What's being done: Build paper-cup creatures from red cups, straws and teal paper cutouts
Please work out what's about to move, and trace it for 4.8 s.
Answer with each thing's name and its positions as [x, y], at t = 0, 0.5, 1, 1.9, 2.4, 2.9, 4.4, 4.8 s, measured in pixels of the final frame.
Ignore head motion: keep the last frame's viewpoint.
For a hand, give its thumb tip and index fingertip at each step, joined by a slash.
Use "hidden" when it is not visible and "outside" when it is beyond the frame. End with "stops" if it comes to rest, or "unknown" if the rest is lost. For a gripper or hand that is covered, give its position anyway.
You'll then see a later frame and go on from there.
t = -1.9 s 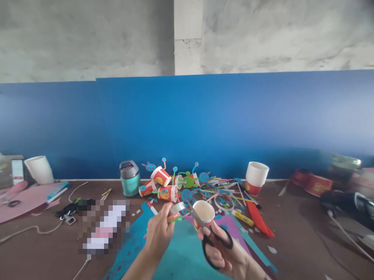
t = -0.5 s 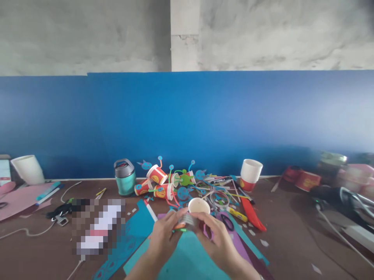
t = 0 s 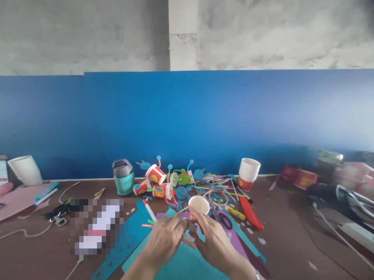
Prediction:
roll of clear tape: [189, 225] [190, 222] [188, 226] [195, 219] [197, 219] [190, 223] hidden hidden
bunch of orange and green straws: [182, 236] [176, 223] [172, 218] [178, 217] [186, 226] [172, 217] [178, 245] [186, 255]
left hand: [184, 227]/[187, 224] [178, 218]/[181, 219] [183, 213]/[186, 205] [186, 213]/[189, 220] [187, 228]/[191, 229] [186, 216]/[181, 223] [193, 225]/[194, 237] [203, 242]/[204, 260]
right hand: [195, 230]/[188, 208] [194, 227]/[189, 208] [195, 221]/[192, 206] [196, 224]/[195, 209] [197, 228]/[191, 212] [192, 228]/[187, 217] [196, 214]/[194, 216] [194, 216]/[193, 216]

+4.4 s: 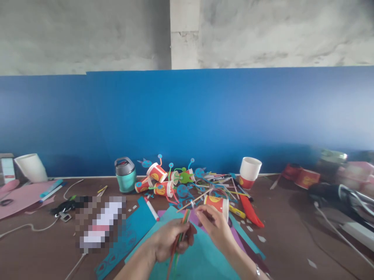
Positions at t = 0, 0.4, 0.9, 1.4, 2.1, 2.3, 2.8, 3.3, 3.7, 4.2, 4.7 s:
roll of clear tape: hidden hidden [198, 212] [198, 213] [197, 213] [198, 212] [196, 213] [197, 213] [198, 217] [196, 221] [196, 220]
bunch of orange and green straws: [178, 241] [187, 251] [184, 249] [185, 248] [186, 249] [186, 247] [187, 248] [186, 248] [178, 240] [180, 244] [178, 242]
left hand: [193, 222]/[195, 234] [203, 238]/[204, 255] [198, 230]/[202, 245] [196, 225]/[204, 241] [200, 230]/[205, 240] [199, 228]/[206, 238] [201, 234]/[209, 248] [199, 232]/[208, 249] [193, 222]/[197, 237] [195, 227]/[199, 243] [194, 222]/[193, 238]
right hand: [197, 211]/[195, 214] [195, 214]/[193, 214] [194, 215]/[195, 206] [197, 217]/[197, 205] [196, 218]/[196, 206] [195, 217]/[196, 205] [194, 219]/[195, 206] [195, 217]/[195, 205] [198, 208]/[197, 213] [194, 212]/[193, 217] [195, 211]/[194, 217]

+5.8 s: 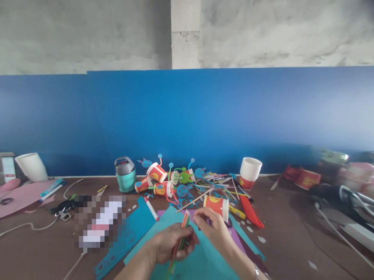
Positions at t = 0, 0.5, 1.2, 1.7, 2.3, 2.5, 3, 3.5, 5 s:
roll of clear tape: [184, 243] [186, 244] [183, 252] [184, 233] [185, 214] [184, 214] [178, 207] [180, 209] [169, 203]
bunch of orange and green straws: [178, 244] [180, 244] [183, 243] [182, 242] [171, 239] [170, 240] [167, 238] [168, 240] [163, 234]
left hand: [194, 229]/[197, 244] [196, 228]/[198, 245] [196, 244]/[196, 263] [194, 249]/[193, 268] [192, 215]/[194, 232] [192, 216]/[193, 234] [185, 208]/[190, 213] [187, 210]/[193, 217] [176, 202]/[182, 207]
right hand: [194, 216]/[193, 220] [191, 220]/[190, 225] [194, 227]/[187, 222] [192, 239]/[188, 232] [190, 224]/[192, 226] [191, 224]/[191, 226] [192, 223]/[193, 228] [190, 224]/[190, 227] [196, 216]/[192, 213]

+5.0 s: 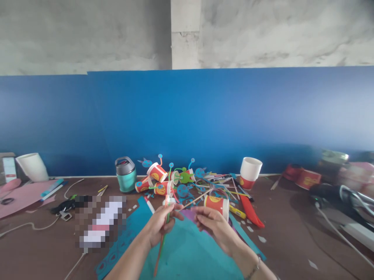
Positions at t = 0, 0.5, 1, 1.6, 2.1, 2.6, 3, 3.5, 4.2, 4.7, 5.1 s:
roll of clear tape: [169, 203] [173, 204] [175, 203] [178, 207] [178, 205] [180, 208] [188, 220] [189, 222] [188, 223] [196, 237] [199, 228]
bunch of orange and green straws: [164, 233] [165, 239] [167, 236] [169, 238] [169, 238] [169, 239] [173, 240] [173, 240] [173, 242] [175, 240] [176, 221]
left hand: [176, 202]/[182, 207] [189, 218]/[187, 217] [186, 208]/[181, 213] [193, 215]/[191, 217] [194, 214]/[192, 219] [187, 213]/[190, 222] [190, 226]/[193, 241] [191, 228]/[192, 244] [191, 230]/[192, 247] [193, 243]/[194, 248] [188, 222]/[196, 211]
right hand: [196, 216]/[192, 212] [194, 233]/[187, 209] [189, 220]/[188, 230] [187, 219]/[188, 229] [191, 215]/[189, 214] [203, 210]/[199, 210] [207, 210]/[201, 205] [207, 210]/[200, 207] [199, 211]/[194, 208] [191, 220]/[190, 221] [198, 209]/[196, 210]

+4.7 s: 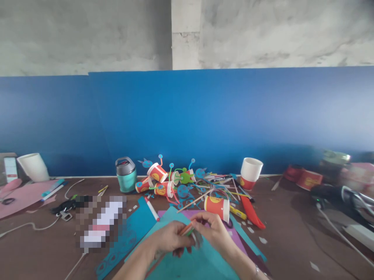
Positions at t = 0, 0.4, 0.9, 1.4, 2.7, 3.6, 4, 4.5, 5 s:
roll of clear tape: [196, 238] [199, 229] [190, 219] [195, 219] [199, 229] [197, 224] [195, 220] stops
bunch of orange and green straws: [175, 241] [176, 222] [173, 223] [170, 224] [172, 223] [174, 217] [176, 218] [179, 216] [186, 235]
left hand: [193, 244]/[194, 249] [188, 223]/[196, 211] [178, 217]/[184, 206] [184, 218]/[186, 219] [181, 213]/[182, 219] [184, 207]/[182, 220] [186, 210]/[187, 223] [190, 213]/[187, 224] [202, 237]/[195, 256]
right hand: [191, 221]/[190, 222] [198, 210]/[196, 211] [191, 215]/[190, 228] [194, 216]/[195, 226] [191, 227]/[207, 239] [196, 222]/[202, 233] [195, 221]/[199, 233] [190, 222]/[191, 232] unknown

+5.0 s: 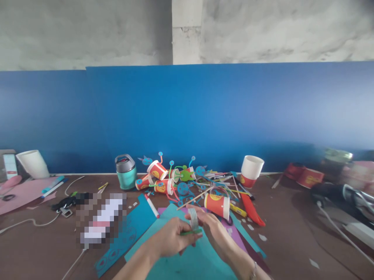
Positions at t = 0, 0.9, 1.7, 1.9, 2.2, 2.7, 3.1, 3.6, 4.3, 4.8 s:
black-handled scissors: [227, 220] [227, 220] [227, 220] [227, 220] [227, 220] [227, 220] [220, 214] [226, 196] [201, 224] [198, 228]
roll of clear tape: [193, 219] [195, 216] [192, 219] [190, 221] [183, 217] [183, 221] [185, 221] [183, 219] [182, 231] [181, 235]
bunch of orange and green straws: [186, 232] [181, 224] [167, 229] [173, 213] [173, 210] [166, 220] [165, 219] [168, 209] [162, 217] [162, 217]
red paper cup: [217, 205] [217, 205] [217, 205] [217, 205] [215, 203] [200, 195] stops
left hand: [202, 234]/[195, 253] [192, 223]/[188, 237] [182, 205]/[182, 217] [185, 207]/[182, 216] [182, 208]/[181, 213] [184, 212]/[183, 218] [182, 211]/[183, 212] [181, 208]/[181, 207] [186, 219]/[184, 218] [186, 224]/[185, 220]

